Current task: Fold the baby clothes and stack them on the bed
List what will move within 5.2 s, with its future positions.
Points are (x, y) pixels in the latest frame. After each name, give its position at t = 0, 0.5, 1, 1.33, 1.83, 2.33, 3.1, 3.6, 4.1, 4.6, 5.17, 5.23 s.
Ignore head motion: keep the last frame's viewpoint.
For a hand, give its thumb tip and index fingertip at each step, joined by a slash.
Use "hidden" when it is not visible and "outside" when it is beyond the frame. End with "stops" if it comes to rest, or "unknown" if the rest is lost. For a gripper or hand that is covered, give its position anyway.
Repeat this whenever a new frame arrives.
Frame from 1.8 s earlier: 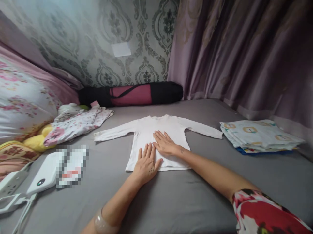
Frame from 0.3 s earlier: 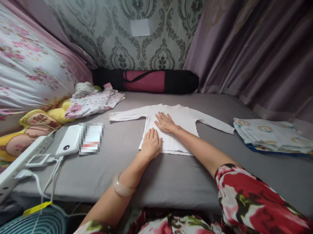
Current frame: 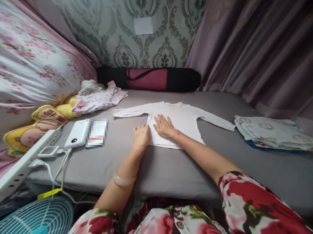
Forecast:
white long-sleeved baby shirt: (173, 123) (172, 123) (173, 123) (173, 123) (171, 124) (170, 124) (173, 124) (175, 125) (178, 124) (182, 121) (180, 123) (180, 123)
left hand: (147, 132)/(150, 129) (144, 126)/(146, 121) (170, 140)/(167, 130) (169, 136)/(163, 124) (168, 139)/(163, 128) (169, 139)/(162, 128) (173, 127)/(167, 128) (193, 113)/(194, 112) (199, 118)/(194, 110) unknown
right hand: (154, 125)/(154, 118) (143, 155)/(136, 148) (173, 137)/(171, 128) (179, 133)/(179, 124) unknown

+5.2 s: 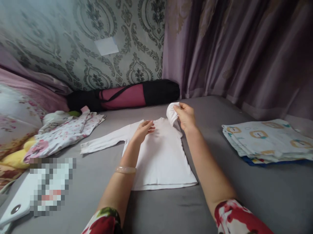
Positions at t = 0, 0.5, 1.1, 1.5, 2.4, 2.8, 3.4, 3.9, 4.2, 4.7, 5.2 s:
left hand: (154, 121)/(154, 122) (148, 124)/(146, 124) (144, 127)/(143, 122) (139, 129)/(141, 124) (141, 154)/(143, 145) (142, 154)/(142, 145) (142, 154)/(143, 145) (142, 154)/(143, 145) (142, 154)/(141, 144) stops
right hand: (172, 105)/(173, 103) (160, 121)/(156, 119) (163, 127)/(168, 121) (165, 126)/(172, 120) (161, 125)/(167, 119) (162, 124)/(168, 119) (157, 125)/(162, 118) (154, 125)/(159, 119) (142, 130)/(145, 122) (139, 130)/(142, 126) (139, 126)/(142, 121)

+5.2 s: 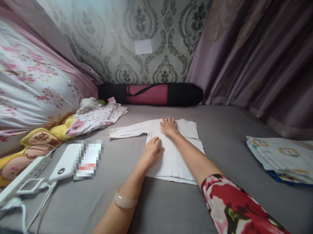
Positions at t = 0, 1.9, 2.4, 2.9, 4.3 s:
left hand: (163, 148)/(163, 142) (148, 103)/(144, 107) (164, 109)/(162, 108) (152, 129)/(153, 122) (159, 126)/(161, 121)
right hand: (161, 123)/(163, 119) (146, 130)/(149, 123) (176, 111)/(164, 119) (174, 118)/(173, 119) (164, 126)/(162, 121)

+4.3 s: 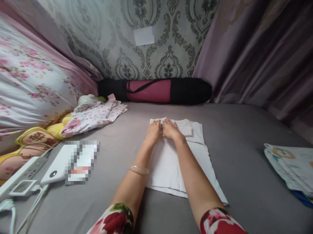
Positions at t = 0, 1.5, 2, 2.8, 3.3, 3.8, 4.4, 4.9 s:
left hand: (160, 127)/(161, 121) (160, 127)/(157, 122) (167, 125)/(156, 122) (174, 130)/(174, 122) (174, 131)/(172, 124) (173, 130)/(170, 124) (169, 128)/(165, 123) (166, 126)/(161, 122)
right hand: (165, 127)/(163, 121) (181, 132)/(182, 125) (182, 132)/(183, 125) (176, 131)/(175, 122) (176, 132)/(176, 125) (180, 131)/(182, 124) (182, 130)/(185, 123) (186, 129)/(190, 123)

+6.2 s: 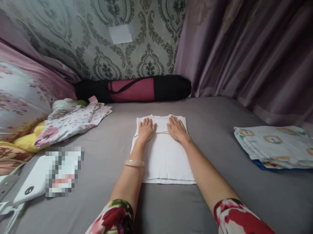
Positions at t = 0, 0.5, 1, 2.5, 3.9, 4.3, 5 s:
white long-sleeved baby shirt: (162, 146) (162, 146) (162, 146) (163, 149) (162, 127) stops
left hand: (155, 125)/(151, 120) (155, 125)/(152, 121) (148, 148)/(146, 134) (128, 167)/(133, 163) (139, 120)/(140, 120) (138, 120)/(138, 121) (158, 122)/(155, 116)
right hand: (168, 124)/(170, 118) (166, 127)/(169, 119) (179, 155)/(176, 141) (204, 168)/(193, 164) (183, 117)/(182, 115) (184, 118)/(185, 118) (163, 122)/(163, 115)

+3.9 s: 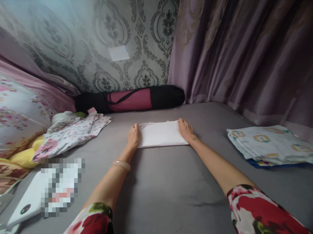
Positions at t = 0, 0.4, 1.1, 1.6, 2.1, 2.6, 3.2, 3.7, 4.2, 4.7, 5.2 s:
left hand: (138, 128)/(139, 128) (137, 129)/(137, 129) (156, 129)/(153, 123) (158, 132)/(156, 127) (157, 129)/(155, 124) (158, 131)/(155, 126) (156, 131)/(153, 127) (153, 131)/(148, 127) (150, 128)/(146, 125) (148, 129)/(143, 126) (145, 130)/(140, 127)
right hand: (179, 122)/(179, 121) (180, 124)/(181, 124) (161, 128)/(161, 122) (160, 133)/(158, 127) (161, 130)/(159, 124) unknown

